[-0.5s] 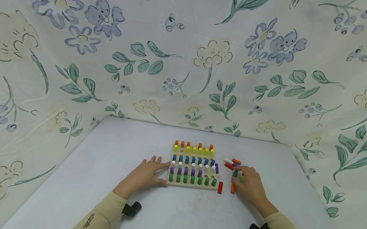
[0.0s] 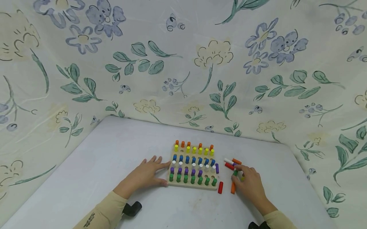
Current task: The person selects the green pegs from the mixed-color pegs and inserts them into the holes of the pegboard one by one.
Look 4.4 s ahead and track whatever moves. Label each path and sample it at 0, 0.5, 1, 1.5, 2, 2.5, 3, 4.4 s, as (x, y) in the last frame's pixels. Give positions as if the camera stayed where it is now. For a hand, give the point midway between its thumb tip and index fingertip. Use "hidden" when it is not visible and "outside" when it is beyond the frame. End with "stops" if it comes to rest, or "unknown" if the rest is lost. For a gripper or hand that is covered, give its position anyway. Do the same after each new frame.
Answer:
green wooden peg: (235, 174) (232, 176) (232, 176) (232, 175) (231, 176) (228, 176) (223, 176) hidden
right hand: (224, 171) (224, 168) (224, 169) (222, 173) (221, 173) (217, 174) (213, 173) unknown

